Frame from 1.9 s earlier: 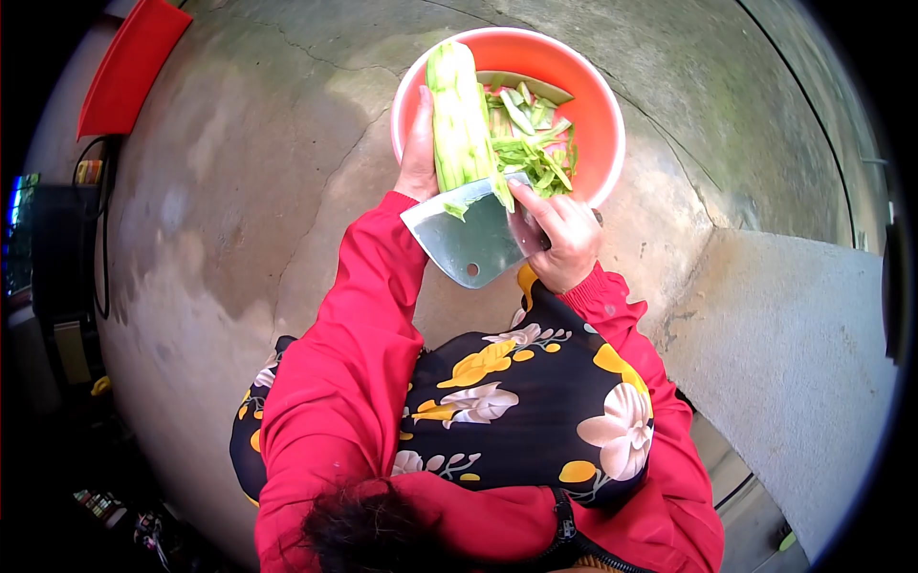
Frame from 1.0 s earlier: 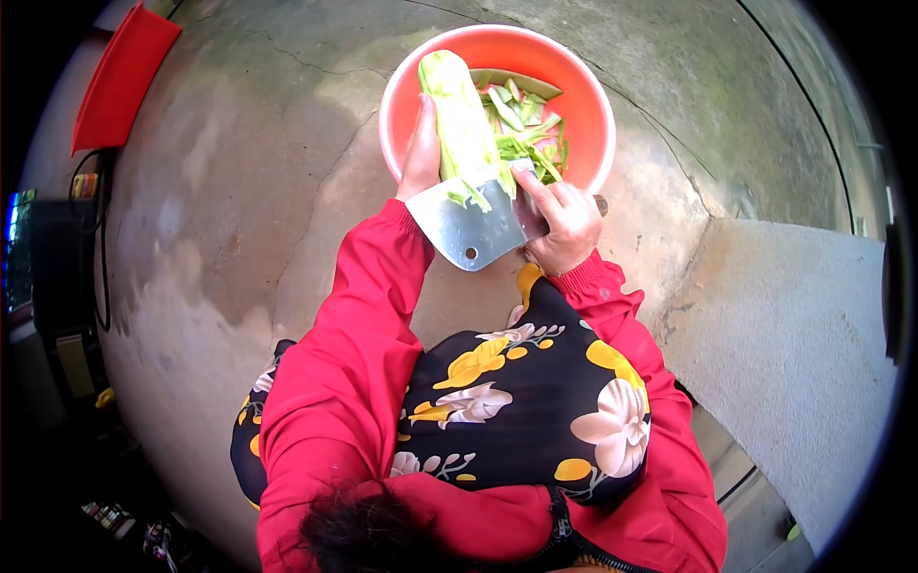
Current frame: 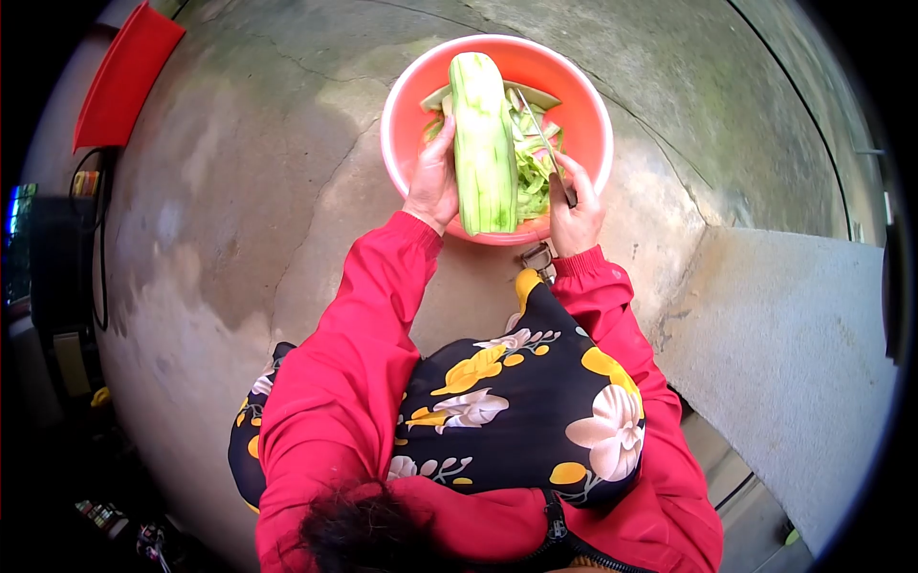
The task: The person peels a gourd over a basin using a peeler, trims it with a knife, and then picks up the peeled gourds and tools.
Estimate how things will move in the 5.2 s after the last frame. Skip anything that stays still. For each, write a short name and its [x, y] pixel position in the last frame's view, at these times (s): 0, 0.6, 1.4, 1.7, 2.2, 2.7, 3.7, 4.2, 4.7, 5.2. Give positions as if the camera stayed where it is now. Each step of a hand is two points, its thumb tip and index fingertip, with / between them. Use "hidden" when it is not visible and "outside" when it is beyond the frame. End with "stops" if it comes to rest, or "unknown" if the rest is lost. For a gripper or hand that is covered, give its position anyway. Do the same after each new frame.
thick peeled gourd: [483, 143] [436, 125] [417, 128] [434, 117] [439, 126] [484, 174] [467, 130] [464, 123] [472, 129] [462, 136]
cleaver with wooden handle: [544, 143] [489, 237] [504, 177] [539, 158] [527, 167] [510, 143] [494, 225] [489, 205] [507, 185] [513, 163]
left hand: [438, 115]/[479, 111] [389, 98]/[452, 103] [378, 109]/[417, 92] [390, 95]/[437, 78] [430, 105]/[432, 86] [480, 144]/[480, 126] [441, 117]/[463, 105] [443, 112]/[456, 92] [445, 117]/[457, 102] [433, 114]/[456, 104]
right hand: [555, 187]/[558, 157] [518, 227]/[516, 197] [537, 199]/[539, 173] [555, 200]/[556, 173] [543, 213]/[543, 182] [547, 162]/[548, 132] [528, 222]/[524, 196] [528, 210]/[522, 181] [551, 195]/[542, 163] [547, 186]/[545, 156]

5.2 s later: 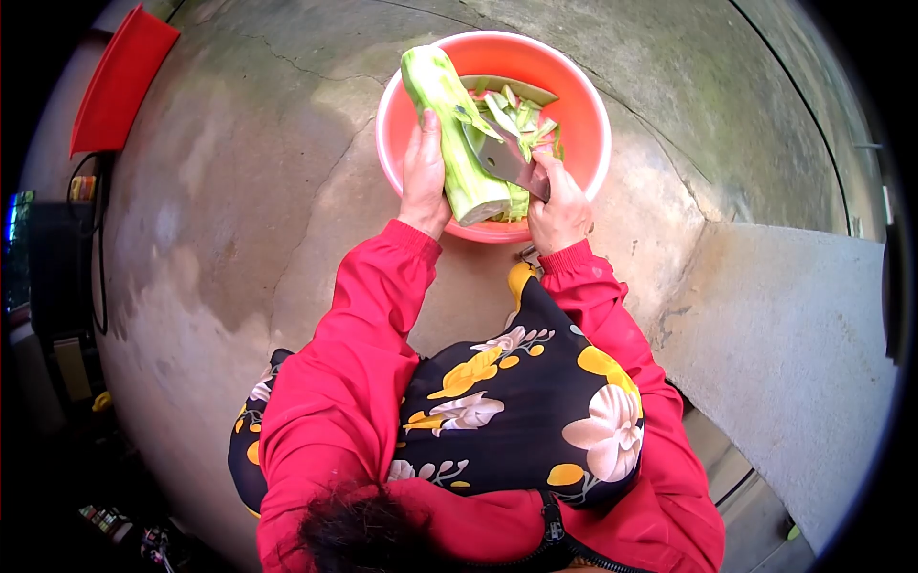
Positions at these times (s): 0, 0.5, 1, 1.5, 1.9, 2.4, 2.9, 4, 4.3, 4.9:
thick peeled gourd: [456, 135] [453, 134] [472, 147] [472, 127] [425, 130] [402, 136] [438, 129] [470, 140] [427, 163] [456, 172]
cleaver with wooden handle: [509, 160] [527, 137] [546, 156] [578, 179] [579, 155] [500, 175] [524, 129] [542, 137] [576, 127] [566, 100]
left hand: [427, 113]/[450, 102] [444, 119]/[447, 105] [464, 123]/[497, 124] [471, 105]/[491, 105] [408, 94]/[441, 97] [371, 105]/[424, 108] [424, 102]/[437, 93] [420, 109]/[469, 105] [378, 128]/[468, 107] [396, 131]/[488, 108]
right hand: [544, 184]/[541, 153] [542, 176]/[549, 158] [547, 189]/[570, 161] [594, 221]/[608, 194] [586, 200]/[598, 182] [521, 167]/[514, 184] [488, 178]/[523, 152] [486, 212]/[550, 144] [529, 180]/[568, 143] [537, 153]/[569, 108]

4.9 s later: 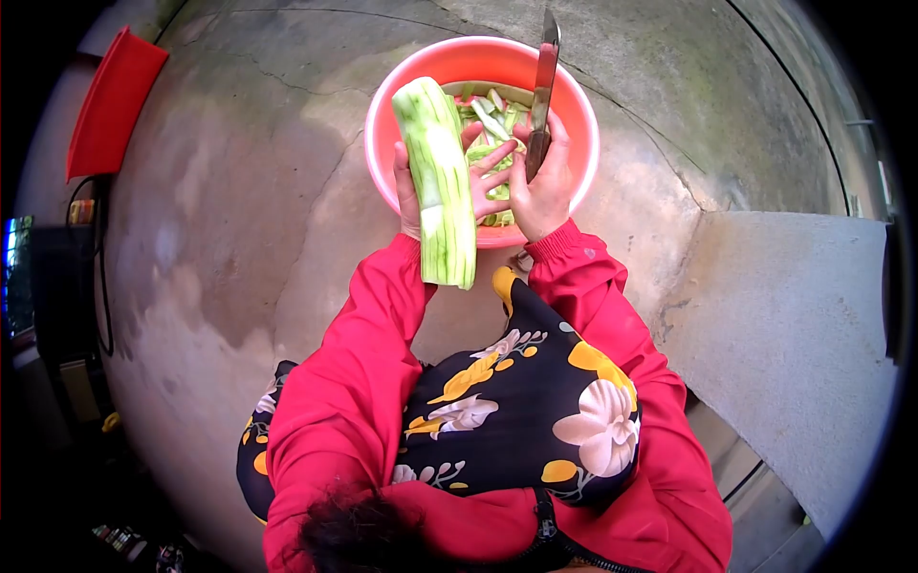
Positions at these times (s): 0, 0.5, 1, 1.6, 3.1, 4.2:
thick peeled gourd: [439, 180] [420, 176] [403, 169] [406, 173] [418, 175] [357, 188]
long peeled gourd: [444, 159] [444, 159] [444, 159] hidden [446, 161] [402, 164]
cleaver with wooden handle: [542, 100] [482, 98] [457, 113] [428, 132] hidden [423, 138]
left hand: [378, 145]/[466, 115] [371, 140]/[447, 124] [355, 139]/[419, 134] [369, 147]/[410, 136] [390, 149]/[421, 132] [319, 174]/[364, 125]
right hand: [517, 155]/[545, 108] [475, 166]/[495, 122] [502, 159]/[527, 120] [458, 187]/[462, 169] [473, 219]/[462, 174] [562, 271]/[574, 257]

